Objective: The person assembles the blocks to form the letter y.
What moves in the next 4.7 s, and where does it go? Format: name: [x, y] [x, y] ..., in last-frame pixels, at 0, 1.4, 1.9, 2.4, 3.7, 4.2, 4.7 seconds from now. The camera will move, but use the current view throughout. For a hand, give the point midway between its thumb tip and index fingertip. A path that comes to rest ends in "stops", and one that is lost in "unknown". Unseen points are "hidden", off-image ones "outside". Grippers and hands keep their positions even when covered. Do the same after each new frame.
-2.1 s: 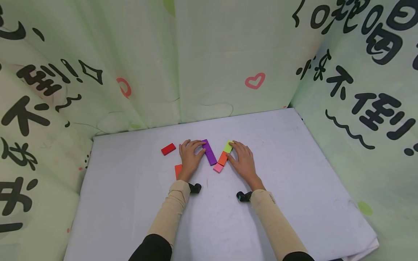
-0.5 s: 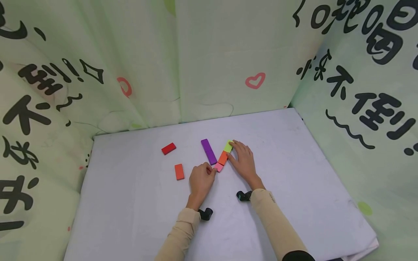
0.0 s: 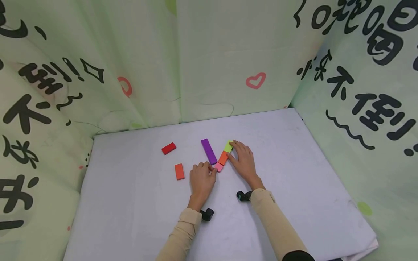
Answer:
left hand: [220, 170] [225, 167] [225, 167] [225, 167] [197, 166] [185, 167] [187, 170]

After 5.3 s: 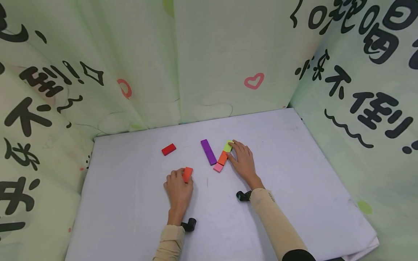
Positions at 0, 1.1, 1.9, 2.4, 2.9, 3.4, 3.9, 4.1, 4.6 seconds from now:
coral orange block: [187, 175] [208, 177] [213, 175] stops
left hand: [193, 172] [213, 175] [219, 173] stops

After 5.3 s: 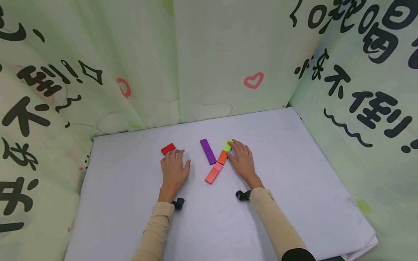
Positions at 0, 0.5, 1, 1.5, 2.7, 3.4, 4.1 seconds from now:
red block: [168, 149] [168, 149] [169, 148] [170, 151] [178, 160] [187, 173] [197, 184]
left hand: [192, 155] [180, 148] [176, 148] [175, 151] [183, 159] [193, 172] [202, 182]

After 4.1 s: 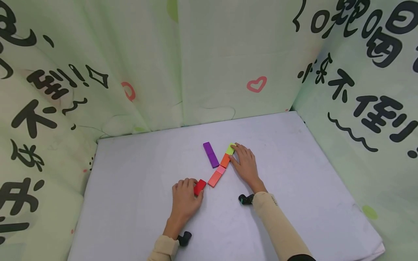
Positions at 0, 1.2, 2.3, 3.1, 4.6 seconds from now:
red block: [199, 187] [206, 191] [210, 188] stops
left hand: [205, 185] [212, 189] [217, 183] stops

